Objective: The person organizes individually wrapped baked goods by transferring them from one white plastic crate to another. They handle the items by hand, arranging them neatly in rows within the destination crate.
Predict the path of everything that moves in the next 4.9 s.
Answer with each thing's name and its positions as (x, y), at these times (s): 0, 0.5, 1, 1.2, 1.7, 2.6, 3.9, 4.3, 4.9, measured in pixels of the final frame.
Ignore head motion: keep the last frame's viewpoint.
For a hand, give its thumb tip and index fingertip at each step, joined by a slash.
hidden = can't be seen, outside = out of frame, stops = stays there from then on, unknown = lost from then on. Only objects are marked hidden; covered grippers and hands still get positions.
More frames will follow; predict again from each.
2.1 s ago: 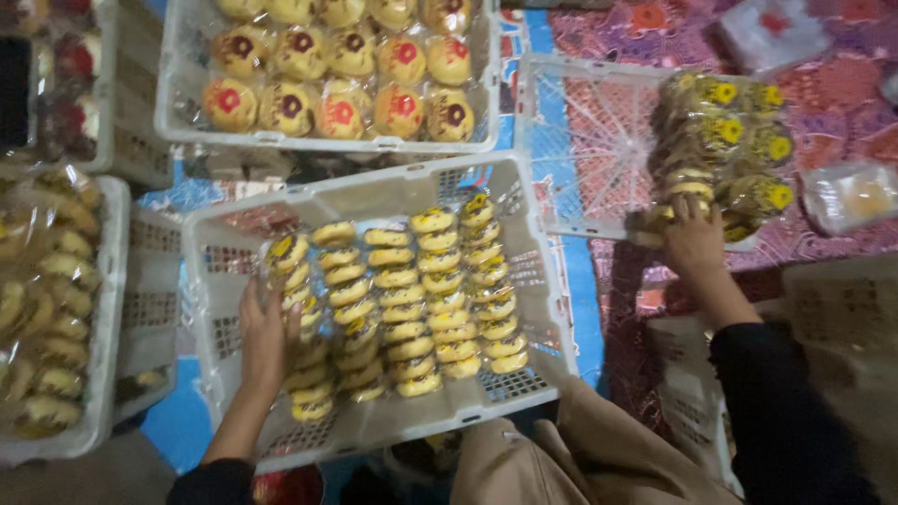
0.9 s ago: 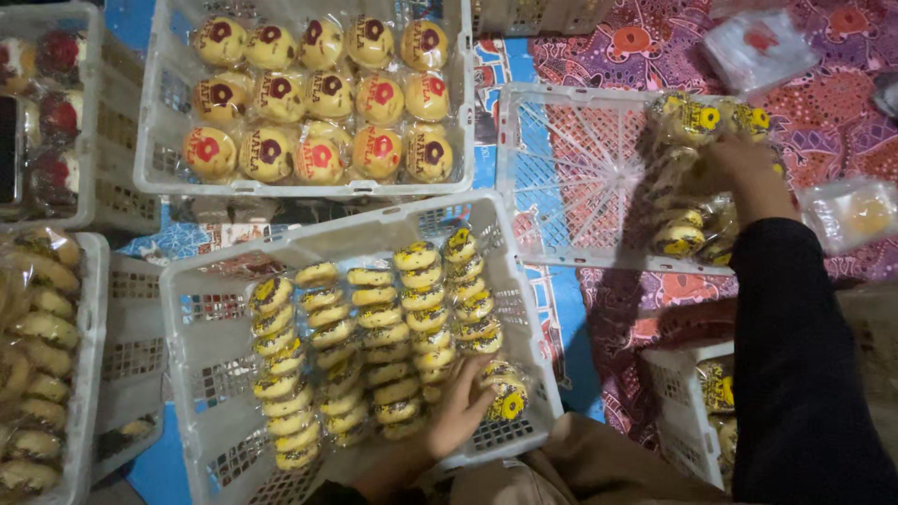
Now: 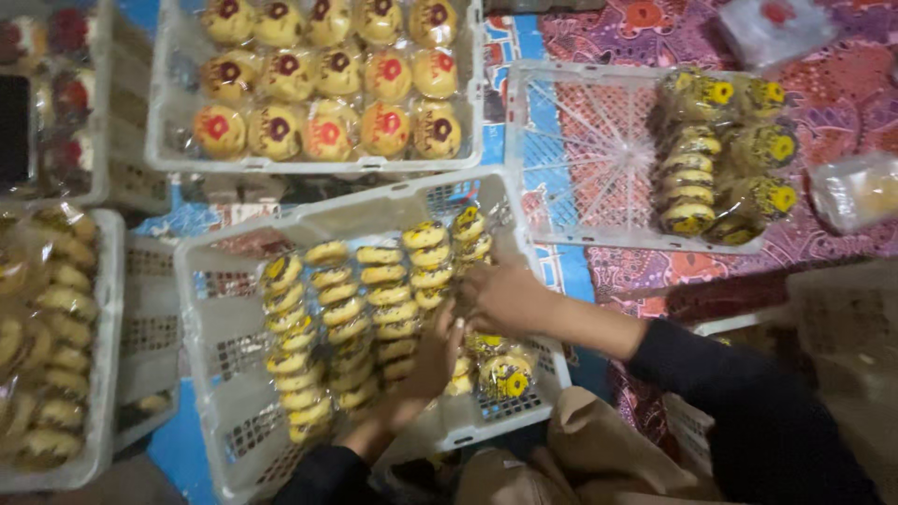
wrapped sprinkle donut with yellow label: (763, 198) (751, 185) (492, 315) (426, 356) (453, 365) (441, 379) stops
wrapped sprinkle donut with yellow label: (688, 219) (688, 219) (688, 219) (688, 219) (669, 206) (389, 410) (398, 392) (389, 392) (381, 396)
small stack of wrapped donuts: hidden hidden hidden hidden hidden (669, 221) (634, 225) (640, 225) (433, 329)
left hand: (460, 321)/(455, 296) (490, 319)/(476, 279) (467, 329)/(456, 291) (424, 351)/(422, 335) (450, 350)/(419, 327) (398, 397)/(403, 377) (411, 420)/(390, 353) (406, 422)/(392, 351) (463, 350)/(429, 268)
right hand: (483, 315)/(476, 295) (754, 180)/(772, 138) (505, 301)/(510, 270) (532, 292)/(519, 275) (669, 219)/(683, 189) (652, 205)/(669, 176) (636, 243)/(629, 193) (648, 247)/(639, 197) (448, 358)/(427, 287)

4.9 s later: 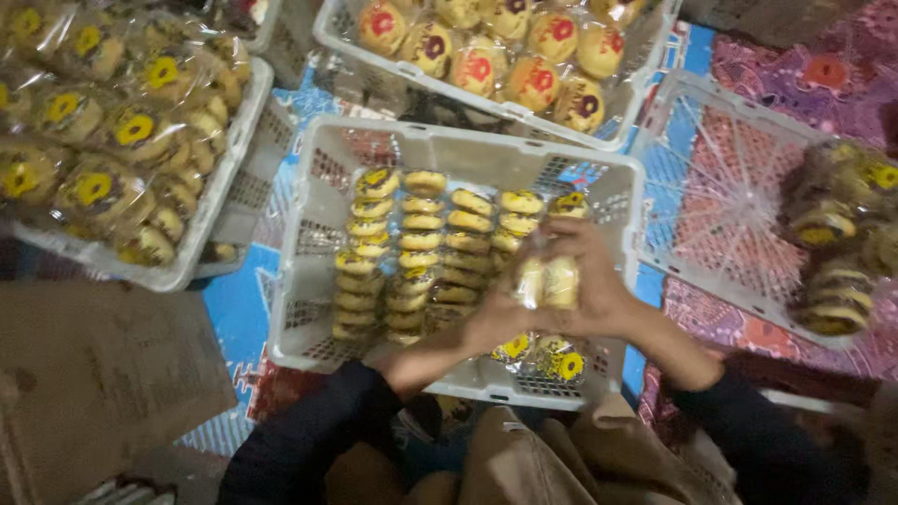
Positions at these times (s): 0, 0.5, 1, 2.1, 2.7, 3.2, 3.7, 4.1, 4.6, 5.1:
small stack of wrapped donuts: (546, 282) (379, 327) (368, 312) (333, 324) (333, 324) hidden hidden hidden hidden hidden
bunch of wrapped sprinkle donuts: (821, 224) (797, 199) (794, 206) hidden hidden (473, 245) (480, 243) (486, 256) stops
wrapped sprinkle donut with yellow label: hidden hidden hidden hidden hidden (549, 163) (549, 163) (549, 163) (549, 163) (651, 149)
left hand: (564, 313)/(541, 226) (386, 343)/(381, 298) (370, 333)/(376, 300) (300, 331)/(307, 291) (293, 329)/(308, 267) (458, 251)/(451, 208) (490, 271)/(470, 226) (467, 245)/(463, 235) (414, 347)/(432, 300) (443, 351)/(443, 288)
right hand: (531, 317)/(545, 241) (757, 200)/(800, 178) (775, 213)/(799, 191) (477, 385)/(466, 322) (496, 403)/(484, 340) (504, 255)/(490, 213) (551, 295)/(499, 281) (599, 175)/(592, 157) (578, 191)/(581, 165) (677, 159)/(699, 149)

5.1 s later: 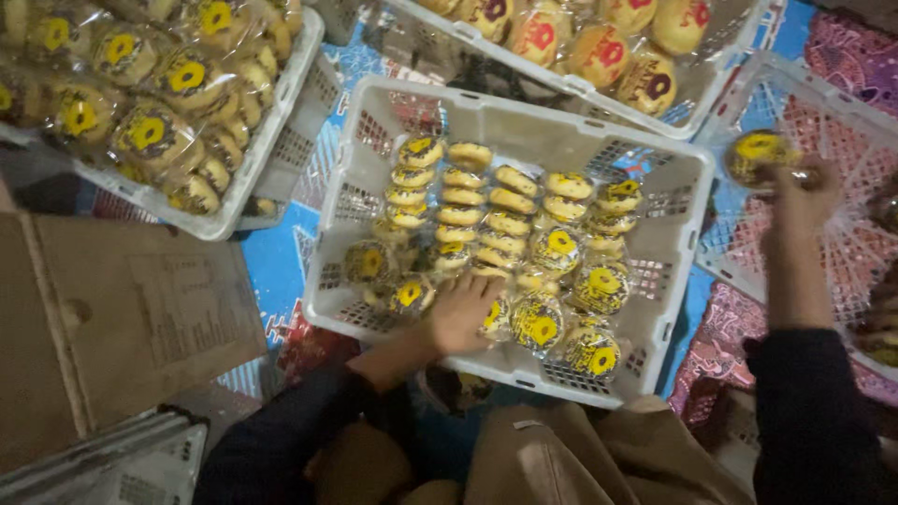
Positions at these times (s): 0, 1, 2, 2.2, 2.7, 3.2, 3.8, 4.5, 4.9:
wrapped sprinkle donut with yellow label: (490, 314) hidden hidden hidden (475, 303) stops
wrapped sprinkle donut with yellow label: (762, 157) (572, 242) (597, 275) stops
bunch of wrapped sprinkle donuts: hidden hidden outside (878, 170) (856, 152) (566, 193) (528, 217) (483, 246) (483, 246)
bunch of wrapped sprinkle donuts: hidden hidden outside outside outside outside outside outside (542, 201)
left hand: (492, 340)/(501, 276) (534, 355)/(557, 294) (585, 256)/(578, 206) (572, 230)/(567, 179) (493, 189)/(495, 175) (476, 228)/(488, 203) (446, 228)/(459, 200) (462, 223)/(459, 199) (556, 220)/(536, 155)
right hand: (774, 168)/(802, 160) (596, 248)/(609, 237) (837, 188)/(893, 156) (845, 184)/(895, 132) (818, 176)/(826, 157) (583, 213)/(592, 193) (897, 140)/outside outside (525, 192)/(537, 166)

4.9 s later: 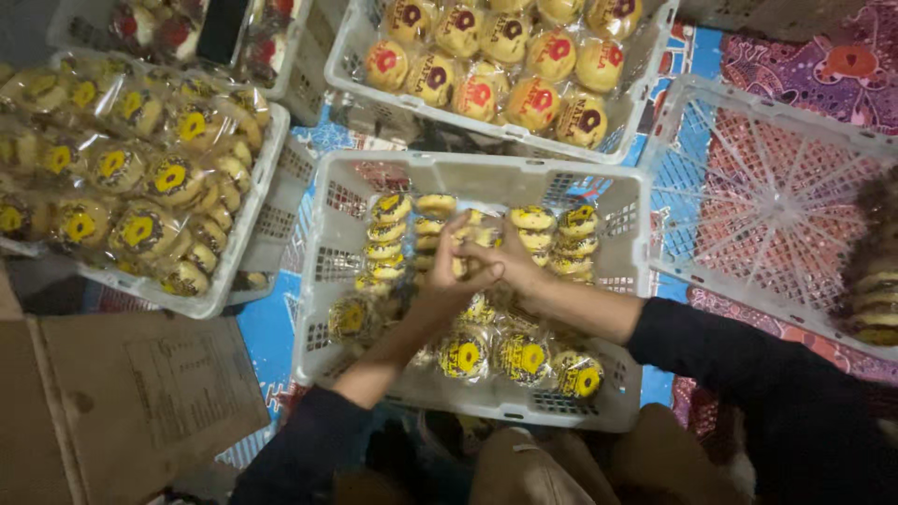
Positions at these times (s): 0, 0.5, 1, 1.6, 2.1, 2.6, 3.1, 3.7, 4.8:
bunch of wrapped sprinkle donuts: (480, 252) (402, 274) (409, 293) stops
bunch of wrapped sprinkle donuts: outside outside (890, 228) (664, 174) (348, 296) (354, 273) stops
left hand: (496, 268)/(471, 213) (418, 270)/(408, 243) (416, 274)/(393, 236) (314, 288)/(310, 274) (331, 346)/(316, 304) (343, 353)/(348, 312) (341, 345)/(349, 317) (409, 305)/(425, 255) (429, 294)/(454, 224)
right hand: (468, 246)/(482, 221) (590, 210)/(564, 211) outside (607, 209)/(605, 195) (327, 287)/(327, 262) (380, 388)/(374, 346) (404, 373)/(376, 347) (457, 326)/(446, 273) (812, 302)/(860, 288)

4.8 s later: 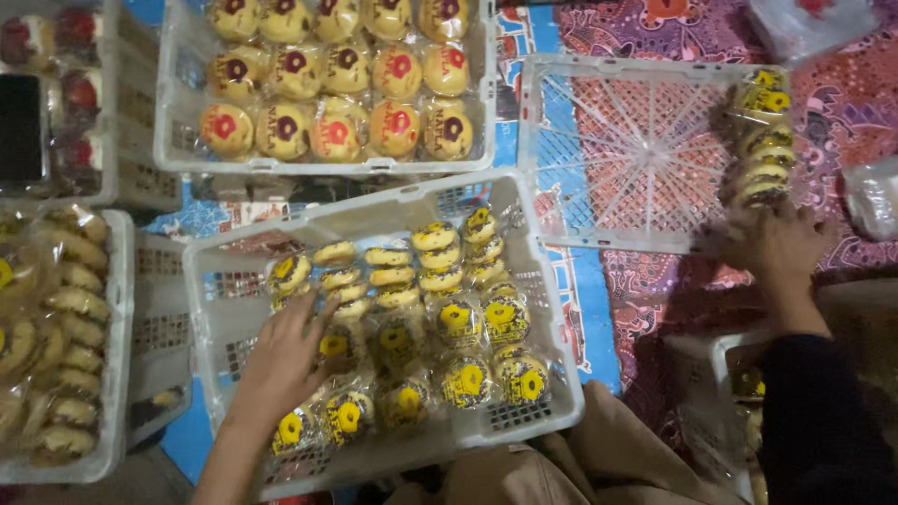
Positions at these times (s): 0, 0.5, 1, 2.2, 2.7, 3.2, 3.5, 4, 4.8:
wrapped sprinkle donut with yellow label: (751, 224) (490, 286) (499, 264) hidden (487, 220) (487, 220) (487, 220) hidden hidden
small stack of wrapped donuts: (762, 182) (762, 182) (760, 191) (447, 256) (407, 241) (407, 241) (407, 241) hidden hidden
bunch of wrapped sprinkle donuts: (768, 143) (768, 143) (768, 143) (768, 143) (740, 120) (745, 132) (741, 138) (405, 251) (307, 280)
left hand: (335, 366)/(334, 290) (476, 252)/(470, 232) (507, 254)/(467, 212) (363, 274)/(339, 246) (364, 264)/(341, 220) (354, 256)/(338, 233) (365, 261)/(350, 231) (411, 253)/(402, 215) (339, 267)/(326, 241)
right hand: (716, 237)/(753, 210) (584, 202)/(584, 183) (766, 201)/(783, 173) (461, 236)/(471, 221) (721, 137)/(780, 59) (722, 162)/(762, 122) (718, 156)/(747, 131) (474, 241)/(451, 203) (353, 247)/(355, 237)

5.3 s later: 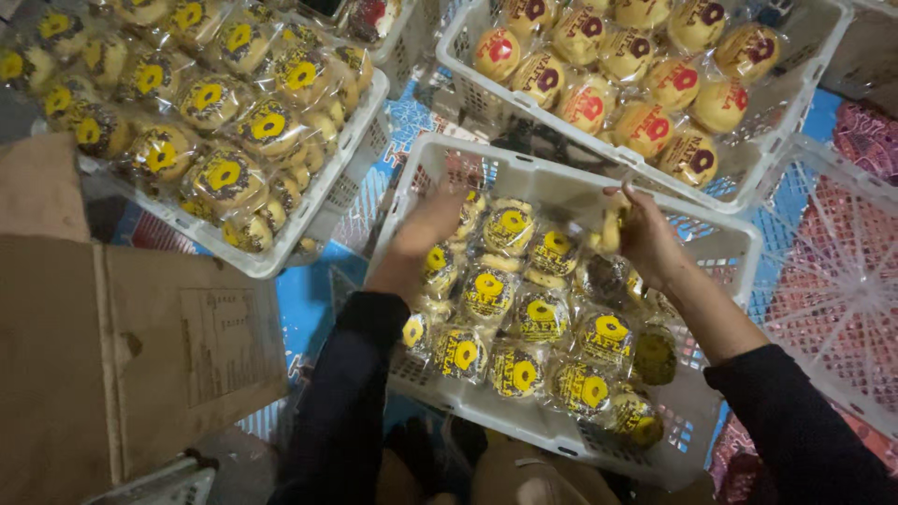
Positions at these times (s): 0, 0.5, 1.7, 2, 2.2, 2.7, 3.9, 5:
bunch of wrapped sprinkle donuts: (609, 227) (627, 262) hidden hidden hidden hidden hidden hidden
wrapped sprinkle donut with yellow label: outside outside outside (622, 226) (576, 248) hidden hidden hidden
pair of wrapped sprinkle donuts: outside outside outside outside outside outside (508, 182) (485, 206)
left hand: (446, 216)/(464, 191) (464, 255)/(443, 227) (543, 241)/(533, 216) (519, 212)/(530, 195) (525, 221)/(531, 195) (514, 234)/(517, 188) (479, 162)/(468, 150) (392, 262)/(370, 222)
right hand: (629, 195)/(607, 194) (624, 289)/(607, 232) outside (646, 252)/(656, 217) (565, 255)/(576, 234) outside (534, 189)/(550, 166) (781, 245)/(838, 229)

